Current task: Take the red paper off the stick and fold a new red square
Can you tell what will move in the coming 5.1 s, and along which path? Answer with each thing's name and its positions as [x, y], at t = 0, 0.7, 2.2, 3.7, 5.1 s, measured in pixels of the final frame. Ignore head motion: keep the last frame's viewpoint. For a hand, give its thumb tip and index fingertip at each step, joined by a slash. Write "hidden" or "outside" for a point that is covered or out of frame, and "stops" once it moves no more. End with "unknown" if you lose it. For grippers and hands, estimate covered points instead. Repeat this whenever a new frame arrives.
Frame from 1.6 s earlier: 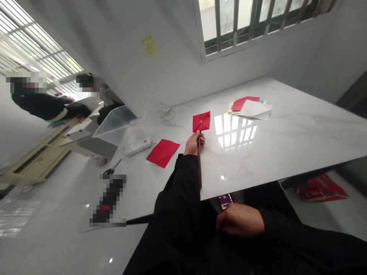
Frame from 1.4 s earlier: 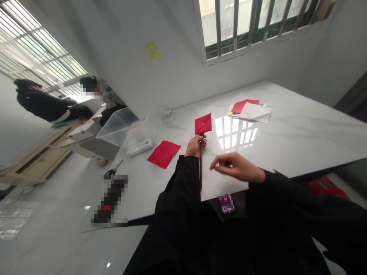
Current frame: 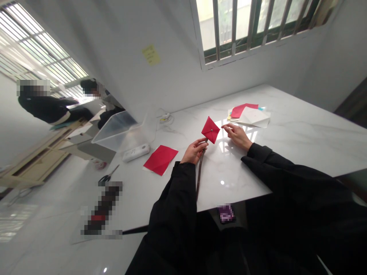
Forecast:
red paper square: [211, 130] [212, 130] [193, 124] [189, 133] [190, 135]
brown wooden stick: [200, 170] [200, 170] [210, 161] [218, 164] [219, 165]
small white pushpin: [212, 130] [213, 130] [194, 124] [190, 133] [190, 134]
left hand: [208, 144]/[206, 139] [209, 144]/[207, 139] [201, 136]/[197, 135] [188, 133]/[190, 134] [188, 134]/[190, 134]
right hand: [224, 126]/[222, 128] [224, 126]/[224, 123] [203, 137]/[206, 147] [205, 157]/[208, 161] [206, 158]/[205, 159]

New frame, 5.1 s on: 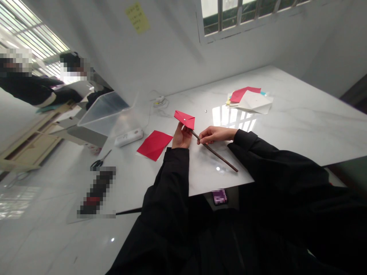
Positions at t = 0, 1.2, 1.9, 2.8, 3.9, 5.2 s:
red paper square: [185, 120] [197, 118] [204, 114] [200, 120] [197, 120] [195, 117]
brown wooden stick: [213, 152] [211, 161] [220, 153] stops
small white pushpin: [185, 119] [199, 118] [205, 114] [206, 116] [207, 116] [213, 112]
left hand: [182, 119]/[184, 119] [195, 121]/[194, 121] [196, 115]/[197, 113] [201, 120]/[197, 118] [196, 119]/[193, 118] [188, 116]/[191, 121]
right hand: [200, 144]/[200, 146] [202, 120]/[202, 120] [208, 113]/[208, 115] [205, 118]/[206, 113] [207, 116]/[208, 116] [215, 112]/[211, 114]

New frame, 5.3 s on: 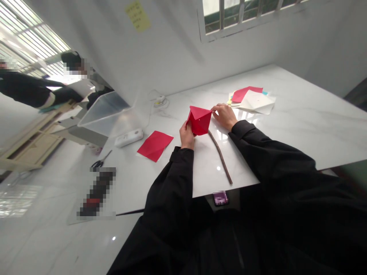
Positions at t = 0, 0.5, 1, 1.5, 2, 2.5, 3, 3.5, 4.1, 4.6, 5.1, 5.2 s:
red paper square: [200, 120] [198, 121] [202, 124] [199, 122] [200, 122] [195, 123] [191, 124] [190, 124] [194, 124] [243, 66] [247, 97] [248, 97]
left hand: [190, 117]/[193, 121] [192, 120]/[195, 123] [195, 121]/[197, 124] [190, 117]/[190, 132] [192, 118]/[191, 129] [183, 119]/[185, 127] [176, 118]/[182, 129] [173, 118]/[180, 131] [177, 117]/[183, 130] [175, 117]/[183, 129] [178, 117]/[184, 129] [179, 117]/[185, 128]
right hand: [214, 111]/[211, 113] [206, 114]/[205, 105] [211, 120]/[208, 110] [208, 115]/[211, 117] [210, 112]/[214, 114] [205, 118]/[206, 119] [202, 117]/[204, 122] [200, 122]/[204, 122] [202, 119]/[200, 118] [257, 76]/[253, 62] [242, 107]/[238, 102] [239, 108]/[237, 103]

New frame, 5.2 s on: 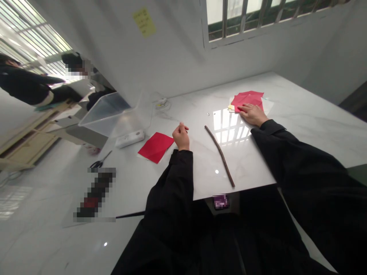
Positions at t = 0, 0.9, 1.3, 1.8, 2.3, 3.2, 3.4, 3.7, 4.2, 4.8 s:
red paper square: [156, 147] [156, 147] [156, 147] [156, 143] [160, 143] [179, 102] [202, 117] [203, 118] [205, 114] [203, 116]
white paper square: hidden hidden hidden hidden hidden [163, 147] [163, 147] [163, 147] [154, 151] [155, 151]
left hand: [181, 119]/[187, 130] [191, 121]/[195, 131] [189, 129]/[192, 130] [164, 146]/[162, 143] [161, 153]/[164, 143] [170, 113]/[170, 115] [188, 124]/[186, 125] [191, 124]/[190, 124] [181, 133]/[177, 128] [201, 120]/[194, 118]
right hand: [240, 112]/[238, 107] [213, 120]/[211, 121] [210, 121]/[209, 125] [211, 119]/[210, 124] [212, 119]/[211, 123] [211, 118]/[210, 123] [219, 107]/[211, 118] [211, 117]/[212, 122] [213, 116]/[214, 121] [211, 118]/[211, 120]

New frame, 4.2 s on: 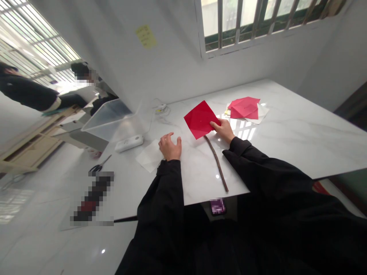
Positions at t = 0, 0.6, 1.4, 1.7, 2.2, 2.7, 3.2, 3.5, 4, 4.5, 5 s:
red paper square: [201, 120] [200, 123] [203, 125] [203, 126] [198, 128] [201, 131] [202, 131] [202, 131] [199, 131] [202, 132] [209, 123]
left hand: [180, 138]/[176, 133] [199, 126]/[193, 124] [196, 125]/[193, 123] [200, 129]/[197, 125] [197, 131]/[194, 127] [200, 132]/[196, 130] [202, 133]/[198, 129] [200, 131]/[198, 130] [198, 130]/[196, 132] [199, 131]/[197, 131] [205, 136]/[201, 130]

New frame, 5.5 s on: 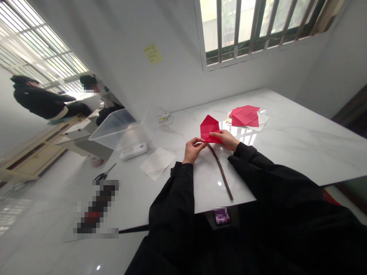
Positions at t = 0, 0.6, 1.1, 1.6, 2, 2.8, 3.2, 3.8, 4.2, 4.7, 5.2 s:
red paper square: [210, 131] [209, 134] [206, 132] [205, 141] [206, 143] [205, 141] [207, 143] [210, 136] [209, 137] [205, 140] [209, 135]
left hand: [209, 143]/[204, 143] [208, 143]/[198, 131] [207, 141]/[204, 139] [200, 138]/[196, 135] [198, 137]/[197, 138] [204, 139]/[202, 137] [207, 139]/[205, 136] [210, 144]/[205, 137] [205, 138]/[201, 141] [204, 139]/[194, 131] [205, 139]/[202, 131]
right hand: [209, 134]/[210, 136] [208, 137]/[207, 138] [206, 136]/[206, 138] [206, 143]/[208, 145] [206, 143]/[209, 145] [205, 142]/[207, 143] [205, 137]/[207, 139] [212, 130]/[213, 128] [213, 125]/[212, 131] [209, 130]/[212, 134] [211, 130]/[212, 132]

